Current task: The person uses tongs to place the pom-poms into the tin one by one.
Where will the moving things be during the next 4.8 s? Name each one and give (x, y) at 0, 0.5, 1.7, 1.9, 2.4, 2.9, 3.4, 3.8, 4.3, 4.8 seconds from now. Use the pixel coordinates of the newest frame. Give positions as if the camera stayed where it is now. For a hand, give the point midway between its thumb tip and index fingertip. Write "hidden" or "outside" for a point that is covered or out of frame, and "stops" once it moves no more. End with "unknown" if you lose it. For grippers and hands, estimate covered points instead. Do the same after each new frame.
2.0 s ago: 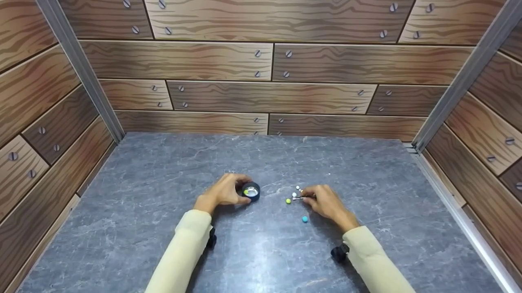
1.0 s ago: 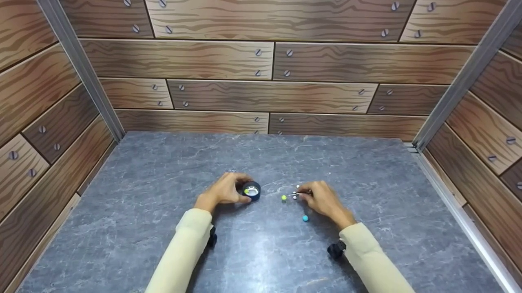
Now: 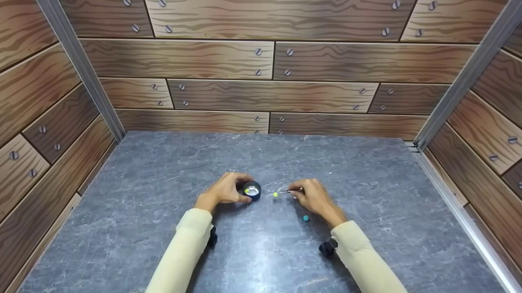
metal tweezers: (290, 190) (285, 189) (278, 187) (276, 186) (272, 187) (272, 187) (276, 186) (288, 183) (304, 184) (309, 188)
yellow-green pom-pom: (276, 195) (270, 194) (262, 190) (261, 191) (257, 190) (257, 190) hidden hidden hidden hidden
right hand: (296, 193) (291, 193) (284, 190) (283, 189) (278, 190) (279, 191) (282, 188) (293, 186) (309, 187) (312, 192)

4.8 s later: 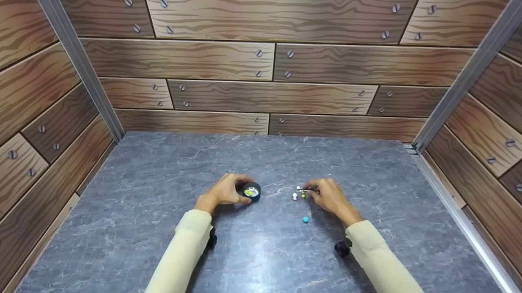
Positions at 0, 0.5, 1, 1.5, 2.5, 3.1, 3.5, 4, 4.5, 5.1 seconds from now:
metal tweezers: (308, 190) (309, 193) (309, 192) (311, 192) (312, 192) (300, 187) (293, 185) (283, 186) (275, 184) (272, 185)
white pom-pom: (294, 195) (294, 195) (296, 196) (296, 196) (296, 198) (285, 191) (277, 190) (268, 190) (260, 188) (256, 189)
right hand: (312, 193) (313, 195) (312, 196) (315, 195) (315, 195) (305, 189) (297, 188) (289, 188) (281, 186) (278, 188)

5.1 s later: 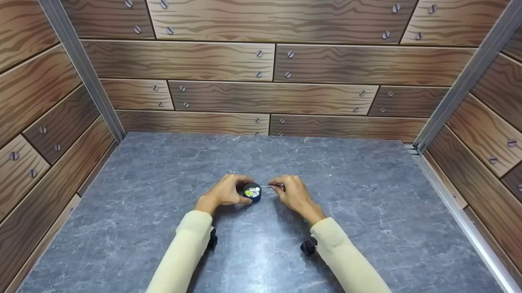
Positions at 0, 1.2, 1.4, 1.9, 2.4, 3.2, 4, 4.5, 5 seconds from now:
metal tweezers: (272, 186) (287, 187) (297, 188) (316, 197) (324, 209) (323, 213) (323, 211) (320, 207) (316, 203)
turquoise pom-pom: (306, 220) (306, 220) (306, 220) (306, 220) (306, 220) (306, 220) (306, 219) (303, 214) (298, 210)
right hand: (278, 189) (293, 190) (301, 191) (316, 200) (325, 212) (326, 215) (324, 213) (323, 210) (318, 206)

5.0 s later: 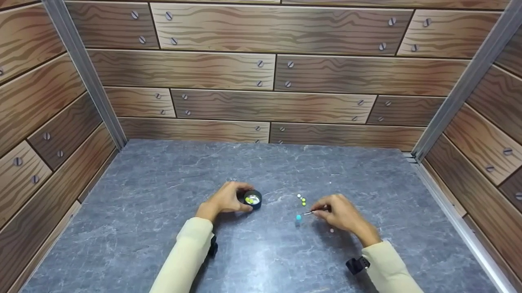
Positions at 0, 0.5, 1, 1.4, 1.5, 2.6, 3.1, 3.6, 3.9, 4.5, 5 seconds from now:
metal tweezers: (316, 211) (311, 207) (304, 204) (298, 199) (296, 198) (282, 195) (278, 194) (275, 195) (274, 196) (275, 197) (284, 194)
turquoise pom-pom: (299, 217) (293, 214) (288, 210) (281, 203) (279, 201) (266, 199) (262, 198) (259, 199) stops
right hand: (318, 214) (314, 211) (308, 207) (302, 202) (300, 201) (286, 198) (283, 198) (280, 198) (279, 199) (280, 199) (288, 197)

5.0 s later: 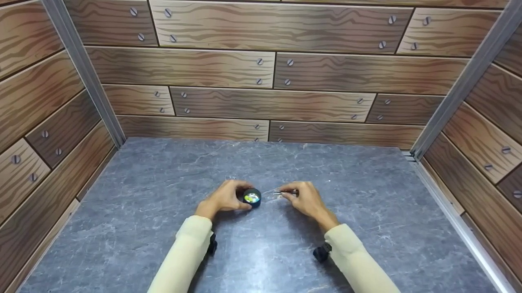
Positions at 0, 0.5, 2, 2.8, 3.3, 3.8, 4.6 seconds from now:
metal tweezers: (284, 192) (299, 192) (349, 221) stops
right hand: (288, 195) (302, 195) (348, 223) (349, 227) stops

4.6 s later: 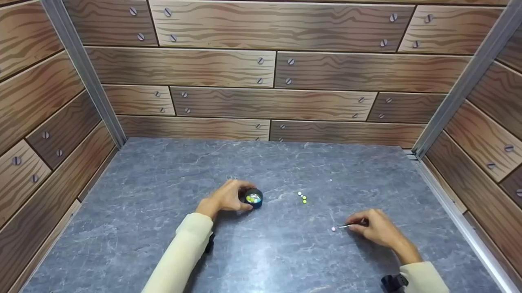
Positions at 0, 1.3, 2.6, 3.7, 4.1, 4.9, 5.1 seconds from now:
metal tweezers: (351, 225) (350, 224) (353, 224) (352, 227) (348, 225) (326, 212) (319, 208)
pale pink pom-pom: (333, 229) (333, 229) (333, 229) (335, 232) (332, 230) (308, 218) (301, 213)
right hand: (352, 227) (351, 227) (352, 227) (353, 229) (349, 228) (327, 215) (320, 211)

